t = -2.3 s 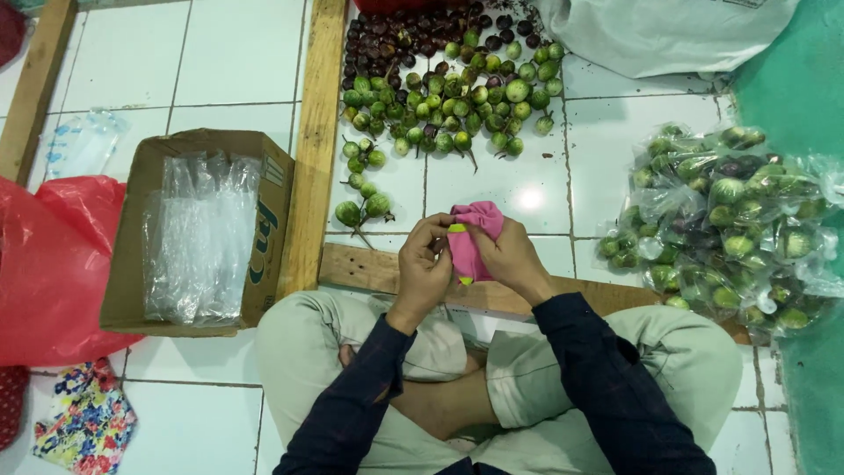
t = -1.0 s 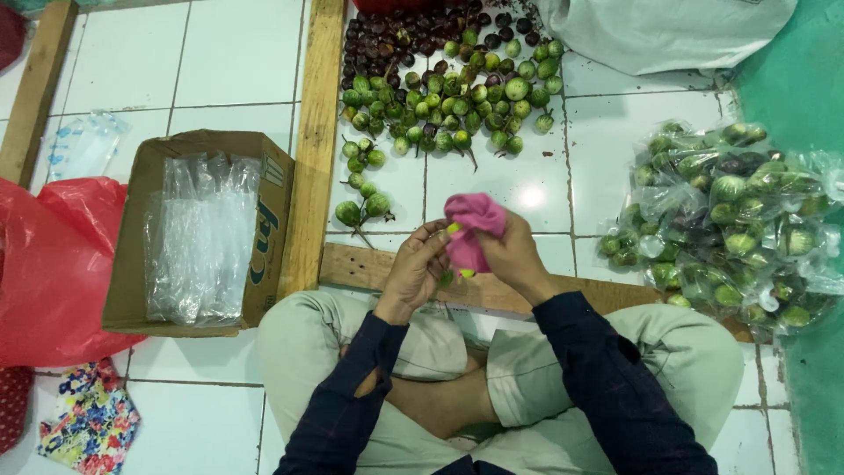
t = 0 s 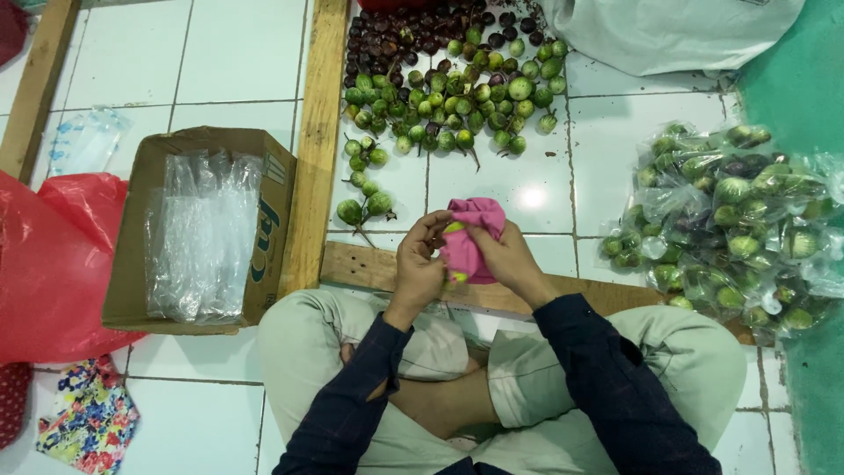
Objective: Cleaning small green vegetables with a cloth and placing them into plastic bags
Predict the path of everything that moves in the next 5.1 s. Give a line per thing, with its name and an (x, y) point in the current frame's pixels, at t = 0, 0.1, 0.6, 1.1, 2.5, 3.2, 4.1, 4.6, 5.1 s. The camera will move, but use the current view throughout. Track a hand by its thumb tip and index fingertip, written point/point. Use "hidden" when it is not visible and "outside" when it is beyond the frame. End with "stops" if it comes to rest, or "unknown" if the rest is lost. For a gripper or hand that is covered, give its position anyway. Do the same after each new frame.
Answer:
pink cloth with yellow trim: (473, 236) (477, 236) (481, 234) (506, 211) (634, 184) (581, 173) (502, 205) (507, 221) (489, 233)
small light green eggplant: hidden hidden hidden (465, 274) (467, 291) stops
green eggplant with long stem: (464, 139) (464, 139) (464, 139) (464, 139) (464, 139) (471, 141) (475, 187) (478, 225) (477, 226)
left hand: (462, 246)/(452, 210) (466, 246)/(454, 212) (464, 241)/(456, 210) (476, 280)/(470, 243) (457, 243)/(449, 227) (465, 160)/(471, 136) (504, 232)/(487, 190) (482, 241)/(476, 212) (468, 245)/(461, 226)
right hand: (464, 230)/(454, 229) (466, 223)/(456, 223) (469, 218)/(462, 219) (494, 205)/(490, 205) (685, 170)/(628, 180) (621, 155)/(588, 155) (488, 194)/(485, 190) (513, 203)/(489, 207) (489, 226)/(480, 236)

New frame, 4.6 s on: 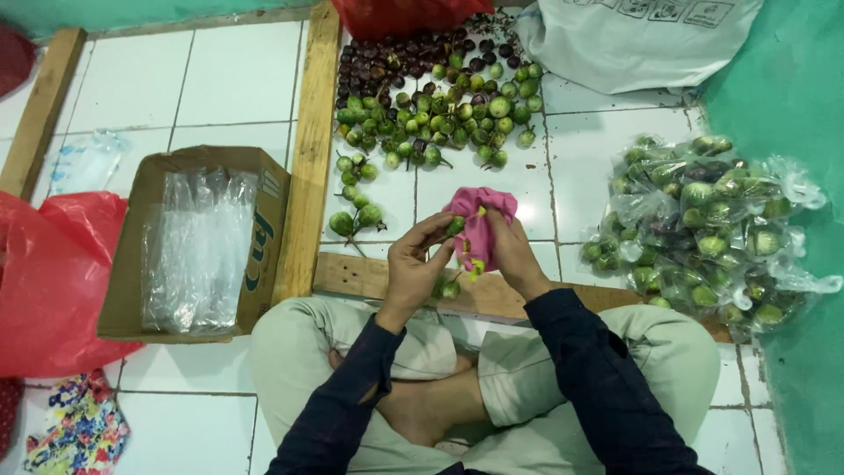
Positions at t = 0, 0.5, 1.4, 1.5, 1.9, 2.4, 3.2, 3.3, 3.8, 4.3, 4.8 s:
pink cloth with yellow trim: (481, 223) (465, 235) (462, 233) (476, 225) (457, 240) (447, 234) (441, 241) (435, 246) (445, 273) (454, 304) (459, 331)
green eggplant with long stem: (454, 227) (453, 229) (451, 231) (451, 232) (441, 236) (429, 242) hidden hidden hidden hidden hidden
left hand: (457, 242)/(451, 214) (447, 249)/(441, 232) (461, 254)/(451, 228) (455, 248)/(446, 220) (464, 255)/(446, 226) (429, 237)/(435, 225) (445, 249)/(429, 230) (439, 252)/(424, 234) (436, 279)/(432, 262) (443, 307)/(436, 294) (443, 314)/(427, 301)
right hand: (485, 206)/(464, 211) (464, 229)/(457, 239) (463, 235)/(457, 245) (470, 227)/(460, 235) (459, 240)/(453, 245) (447, 237)/(439, 235) (446, 255)/(440, 240) (443, 261)/(434, 243) (454, 275)/(447, 275) (448, 311)/(444, 299) (468, 342)/(440, 342)

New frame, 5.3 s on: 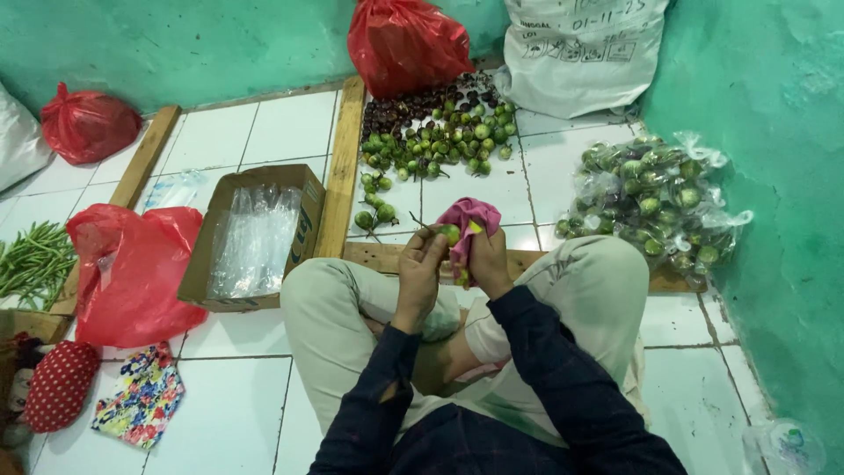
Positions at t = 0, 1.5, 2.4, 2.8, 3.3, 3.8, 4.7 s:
pink cloth with yellow trim: (470, 228) (459, 209) (436, 197) (429, 190) (446, 209) (430, 197) (484, 248)
green eggplant with long stem: (448, 235) (447, 192) hidden hidden (439, 200) (426, 191) (420, 260)
left hand: (443, 235)/(441, 228) (446, 202)/(445, 186) (429, 195)/(430, 185) (426, 194)/(426, 186) (438, 209)/(436, 196) (424, 200)/(426, 194) (426, 260)/(420, 263)
right hand: (477, 229)/(466, 230) (454, 192)/(450, 193) (432, 189)/(429, 188) (423, 188)/(424, 177) (443, 188)/(435, 195) (425, 181)/(418, 188) (474, 252)/(497, 236)

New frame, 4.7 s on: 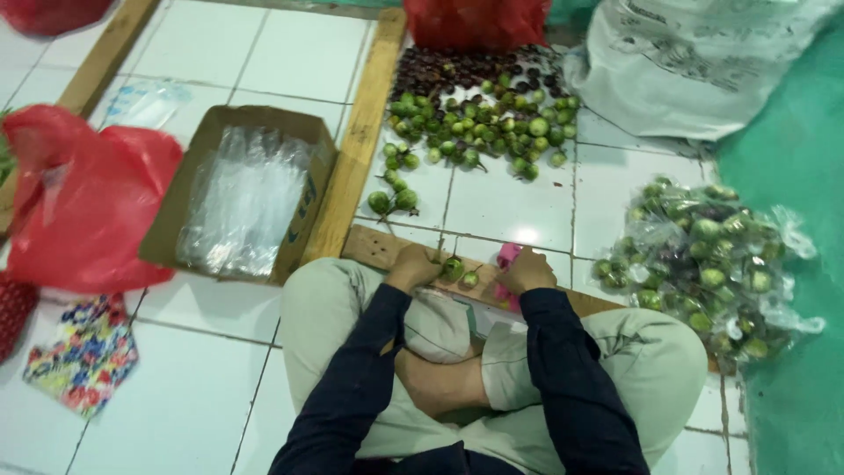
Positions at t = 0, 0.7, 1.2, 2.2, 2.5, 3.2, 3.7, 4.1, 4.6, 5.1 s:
small clear plastic bag: hidden hidden hidden (259, 203) (271, 189) (456, 142) (473, 193) (475, 192) (436, 175) (440, 182)
left hand: (443, 270)/(433, 269) (402, 249)/(393, 237) (272, 210)/(265, 207) (261, 223)/(269, 225) (253, 202)/(249, 205) (427, 186)/(426, 196) (471, 209)/(471, 212) (462, 193)/(468, 192) (416, 181)/(417, 165) (422, 188)/(428, 180)
right hand: (498, 273)/(526, 257) (449, 255)/(459, 239) (296, 209)/(300, 198) (264, 191)/(264, 187) (294, 178)/(296, 173) (516, 125)/(474, 151) (471, 216)/(480, 221) (488, 191)/(481, 202) (463, 225)/(471, 221) (440, 270)/(454, 254)

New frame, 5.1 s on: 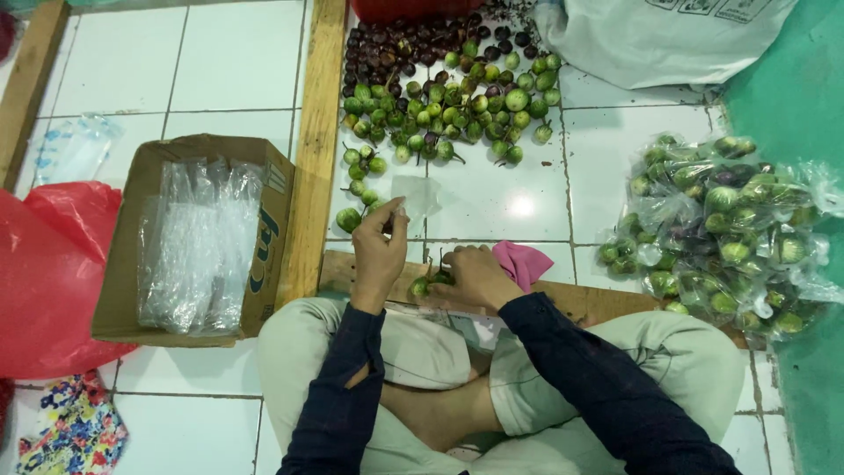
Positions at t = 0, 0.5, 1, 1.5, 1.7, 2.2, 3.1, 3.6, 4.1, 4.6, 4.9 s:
small light green eggplant: (463, 290) (463, 290) (463, 290) (463, 290) (463, 290) (463, 290) (463, 290) (463, 290) (463, 290) (438, 280) (441, 283)
round dark green eggplant: (444, 277) (446, 273) (444, 214) (450, 216) (449, 220) (456, 225) (451, 225) (445, 222) stops
small clear plastic bag: (414, 199) (417, 200) (438, 223) (443, 220) (444, 221) (450, 224) (446, 226) stops
left hand: (394, 211)/(400, 198) (398, 208)/(402, 198) (432, 217)/(437, 200) (434, 221)/(439, 202) (433, 219)/(443, 200) (434, 228)/(439, 209) (431, 232)/(437, 206) (418, 213)/(427, 207) stops
right hand: (433, 292)/(446, 267) (439, 287)/(443, 267) (444, 225)/(448, 203) (448, 226)/(452, 204) (447, 231)/(446, 208) (455, 235)/(458, 219) (456, 219)/(455, 208) (470, 227)/(470, 210) (477, 286)/(472, 284) (443, 309)/(441, 283) (442, 299)/(441, 284)

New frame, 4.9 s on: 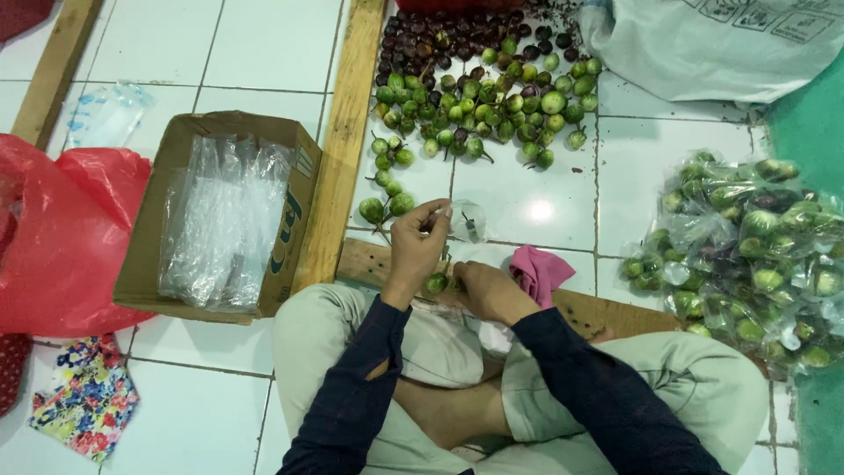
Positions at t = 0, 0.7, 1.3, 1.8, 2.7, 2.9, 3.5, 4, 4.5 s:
small light green eggplant: (459, 281) (490, 220) (470, 234) (466, 236) hidden hidden hidden hidden hidden
green eggplant with long stem: (435, 282) (435, 282) (435, 282) (449, 269) (475, 243) (469, 250) (489, 235) (485, 262) (481, 292)
small clear plastic bag: (467, 220) (476, 229) (472, 225) (469, 232) (474, 235) (473, 237) (485, 235) (464, 251) (480, 281)
left hand: (445, 210)/(448, 202) (477, 236)/(478, 219) (457, 229)/(463, 211) (452, 216)/(458, 209) (466, 229)/(473, 226) (462, 221)/(470, 225) (475, 236)/(477, 226) (451, 233)/(459, 219) (475, 260)/(489, 267)
right hand: (458, 298)/(459, 282) (482, 228)/(493, 214) (482, 222)/(497, 227) (447, 297)/(443, 291) (469, 259)/(480, 237) (463, 264)/(478, 244) (485, 246)/(510, 236) (482, 259)/(483, 256) (483, 255)/(489, 260)

